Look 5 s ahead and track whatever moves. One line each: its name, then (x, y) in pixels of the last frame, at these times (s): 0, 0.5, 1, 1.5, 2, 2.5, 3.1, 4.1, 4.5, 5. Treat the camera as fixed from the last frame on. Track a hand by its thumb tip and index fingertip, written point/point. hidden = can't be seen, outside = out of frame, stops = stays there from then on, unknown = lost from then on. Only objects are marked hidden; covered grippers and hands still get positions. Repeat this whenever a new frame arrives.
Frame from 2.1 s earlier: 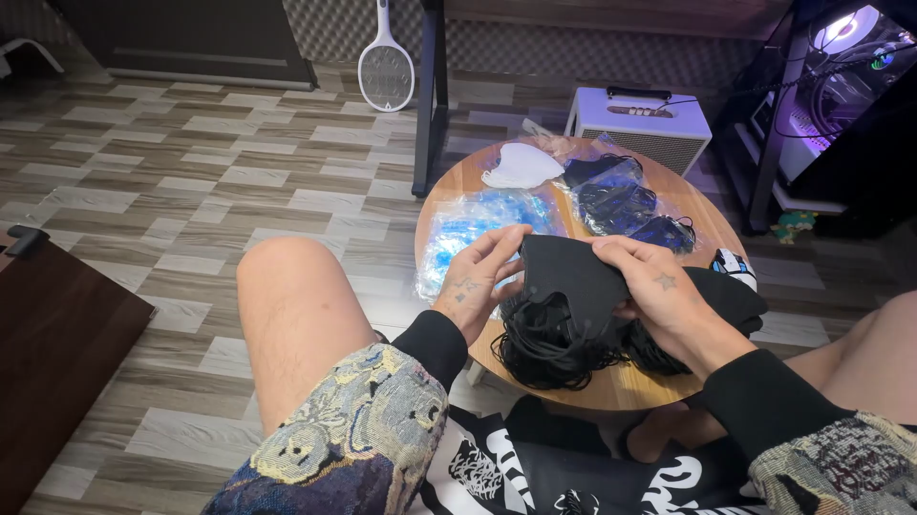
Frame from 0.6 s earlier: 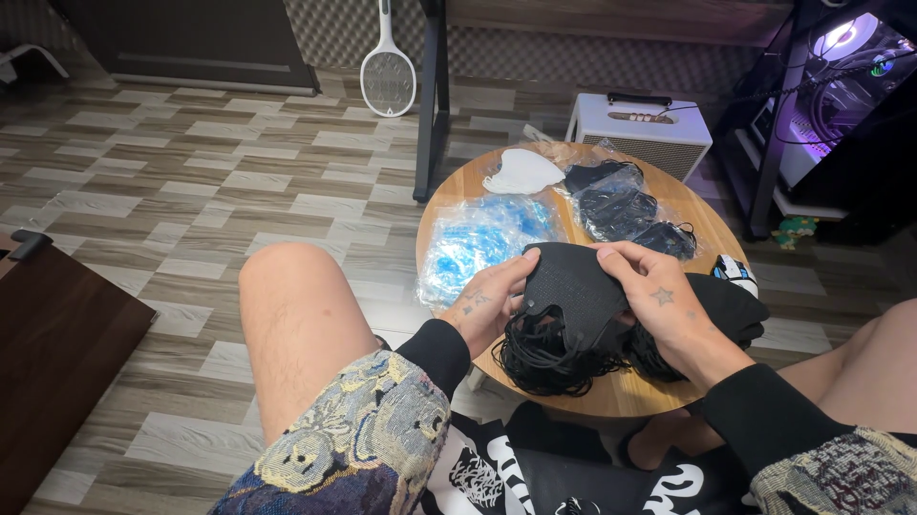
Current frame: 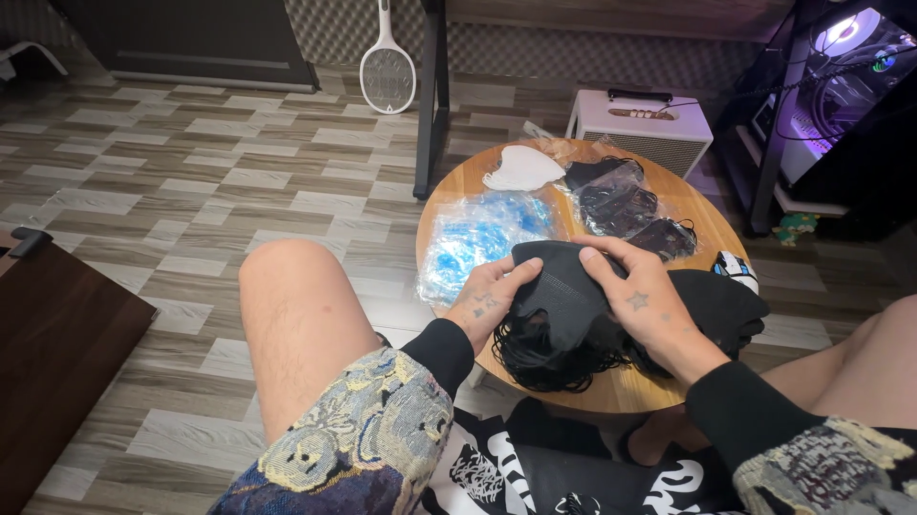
stack of black face masks: (562, 289) (535, 272) (527, 268) (519, 264) (509, 255) (547, 271) (565, 284) (572, 279) (534, 260) (511, 258)
black face mask: hidden (590, 309) (590, 309) (593, 296) (576, 273) (568, 274) (569, 284) hidden hidden hidden
left hand: (547, 259)/(542, 258) (534, 257)/(518, 266) (534, 251)/(520, 259) (521, 252)/(510, 261) (528, 257)/(531, 256) (546, 240)/(547, 254) (561, 243)/(558, 263) (537, 220)/(544, 234) (525, 251)/(515, 263) (502, 253)/(497, 266)
right hand: (583, 249)/(571, 245) (603, 263)/(604, 260) (604, 304)/(617, 283) (627, 269)/(628, 264) (618, 240)/(615, 241) (602, 252)/(599, 241) (581, 237)/(572, 238) (594, 240)/(579, 235) (618, 229)/(600, 236) (599, 309)/(609, 277)

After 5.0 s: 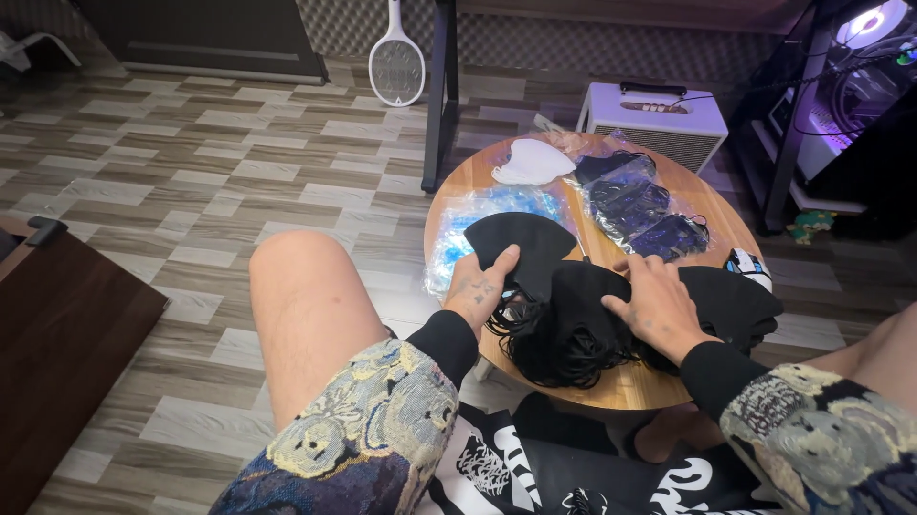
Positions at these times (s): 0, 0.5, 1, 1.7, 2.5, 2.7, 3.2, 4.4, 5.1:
stack of black face masks: (521, 250) (528, 252) (509, 248) (552, 262) (579, 272) (584, 279) (583, 281) (532, 257) (536, 260)
black face mask: (587, 298) (600, 292) (640, 272) (581, 266) (590, 271) hidden hidden hidden hidden
left hand: (513, 245)/(507, 258) (521, 247)/(515, 261) (503, 249)/(504, 258) (565, 250)/(563, 258) (564, 221)/(553, 233) (538, 220)/(538, 216) (539, 223)/(548, 230) (527, 244)/(518, 259) (532, 249)/(525, 262)
right hand: (609, 303)/(620, 271) (636, 280)/(639, 272) (676, 258)/(676, 256) (600, 244)/(610, 243) (607, 233)/(596, 227) (611, 236)/(597, 229) (609, 245)/(595, 247) (606, 306)/(618, 281) (621, 280)/(631, 277)

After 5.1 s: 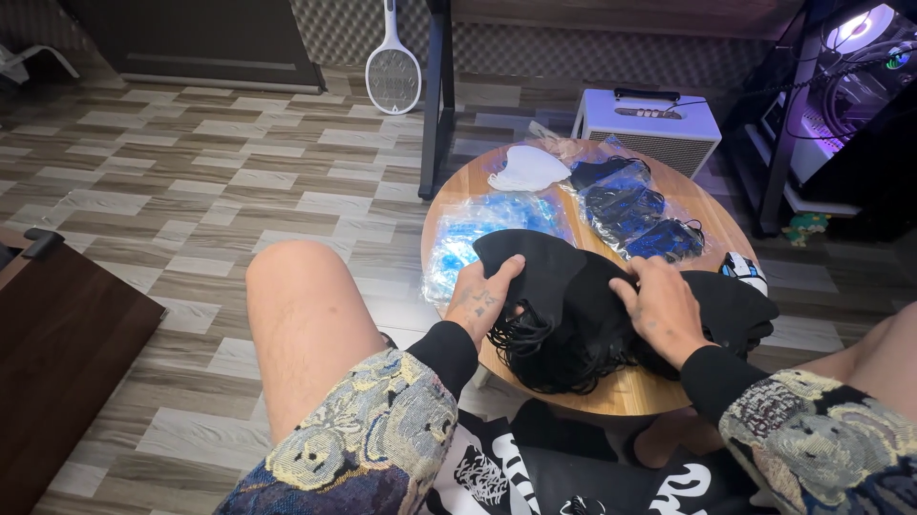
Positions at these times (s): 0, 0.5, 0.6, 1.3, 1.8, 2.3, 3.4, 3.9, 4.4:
stack of black face masks: (530, 266) (517, 262) (517, 262) (549, 275) (562, 276) (582, 287) (578, 271) (627, 277) (636, 284)
black face mask: (598, 293) (622, 252) (632, 258) (572, 279) (571, 279) hidden hidden hidden hidden
left hand: (526, 256)/(519, 268) (513, 249)/(506, 263) (505, 252)/(507, 257) (561, 252)/(554, 256) (562, 248)/(551, 258) (535, 223)/(542, 228) (561, 264)/(552, 264) (452, 259)/(433, 255) (461, 267)/(428, 259)
right hand: (615, 285)/(625, 282) (659, 246)/(657, 233) (668, 250)/(666, 240) (599, 263)/(603, 247) (587, 239)/(591, 241) (602, 258)/(591, 255) (577, 270)/(587, 266) (635, 280)/(640, 279) (641, 282)/(646, 287)

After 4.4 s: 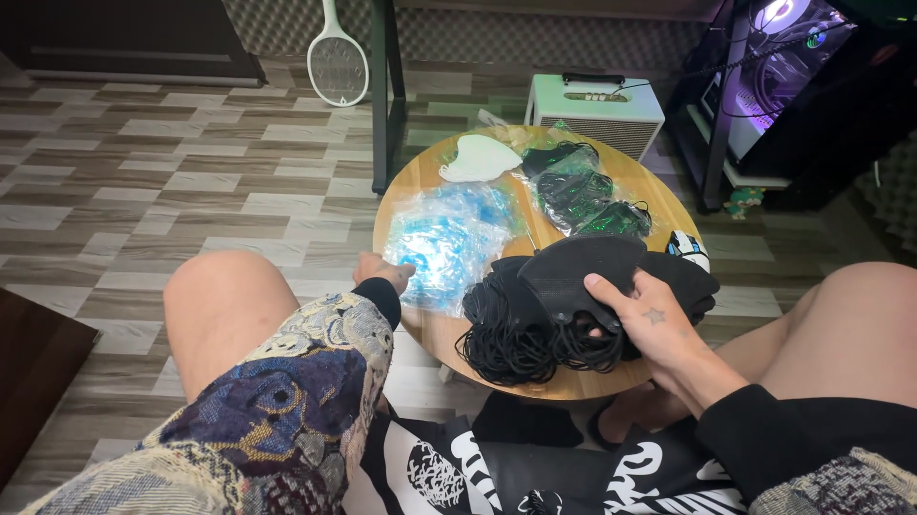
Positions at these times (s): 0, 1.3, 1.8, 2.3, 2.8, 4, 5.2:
stack of black face masks: (580, 276) (589, 255) (582, 243) (591, 250) (613, 198) (573, 206) (570, 235)
clear plastic bag: (441, 252) (445, 204) (479, 239) (504, 278) (519, 282) (527, 291) (586, 263)
left hand: (413, 267)/(379, 261) (445, 214)/(431, 220) (480, 258)/(489, 229) (491, 231)/(486, 232) (515, 234)/(519, 233) (541, 231)/(544, 222) (568, 252)/(555, 265)
right hand: (584, 275)/(591, 278) (599, 252)/(584, 271) (586, 238)/(581, 250) (583, 254)/(595, 226) (623, 205)/(617, 186) (590, 231)/(572, 216) (594, 241)/(610, 205)

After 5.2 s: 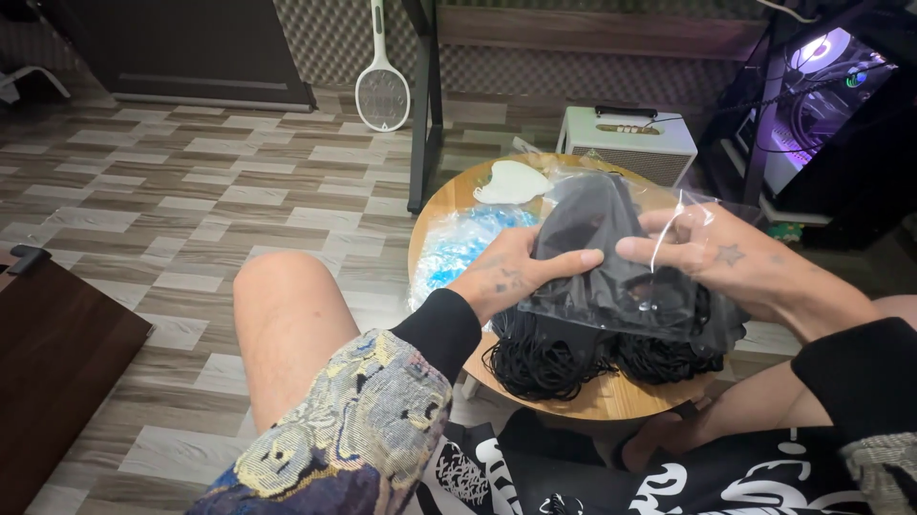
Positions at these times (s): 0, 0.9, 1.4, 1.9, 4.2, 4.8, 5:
stack of black face masks: (602, 243) (610, 242) (671, 267) (690, 249) hidden hidden hidden
clear plastic bag: (616, 265) (621, 235) (678, 251) (695, 228) hidden hidden hidden
left hand: (600, 254)/(587, 269) (607, 244)/(601, 237) (617, 253)/(610, 248) (669, 270)/(653, 257) (512, 265)/(508, 263) (500, 268)/(508, 268) (498, 277)/(505, 277)
right hand: (624, 248)/(640, 221) (679, 241)/(666, 238) (774, 241)/(747, 256) (734, 279)/(730, 266) outside (604, 285)/(602, 272) (576, 312)/(584, 281)

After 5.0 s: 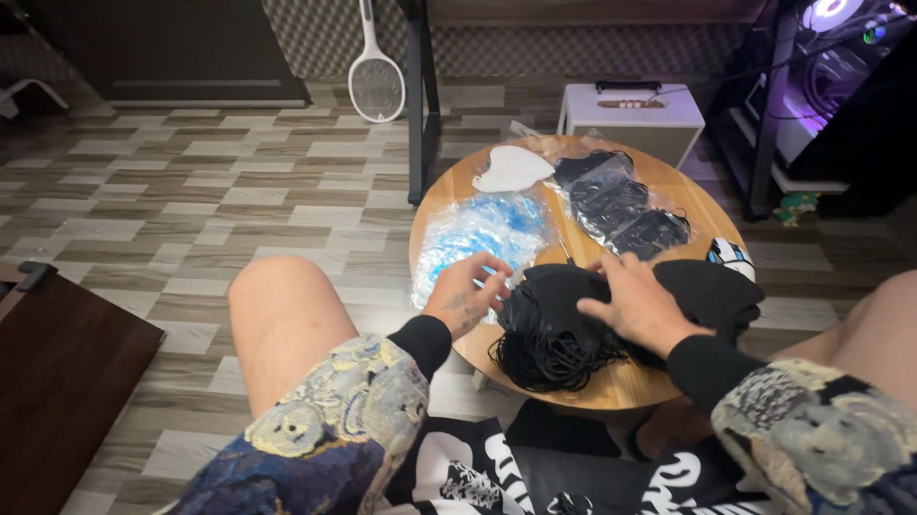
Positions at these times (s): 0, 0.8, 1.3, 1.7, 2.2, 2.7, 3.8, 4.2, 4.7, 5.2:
black face mask: (562, 300) (571, 298) (582, 278) (548, 264) (506, 259) (508, 263) (502, 261) (520, 271) (540, 286) (550, 287)
black face mask: hidden hidden hidden hidden (578, 302) (578, 302) (608, 260) (550, 273) (551, 285) (559, 287)
left hand: (500, 275)/(508, 274) (517, 281)/(523, 280) (533, 271)/(522, 262) (553, 263)/(544, 252) (510, 244)/(506, 250) (505, 249)/(501, 250) (491, 248)/(484, 255) (494, 226)/(518, 257) (525, 240)/(528, 254) (513, 234)/(518, 235)
right hand: (584, 306)/(591, 272) (605, 283)/(607, 275) (614, 255)/(613, 249) (582, 244)/(576, 236) (590, 273)/(595, 254) (584, 303)/(592, 279) (642, 228)/(628, 221) (567, 250)/(569, 241) (565, 243)/(554, 245) (574, 253)/(557, 256)

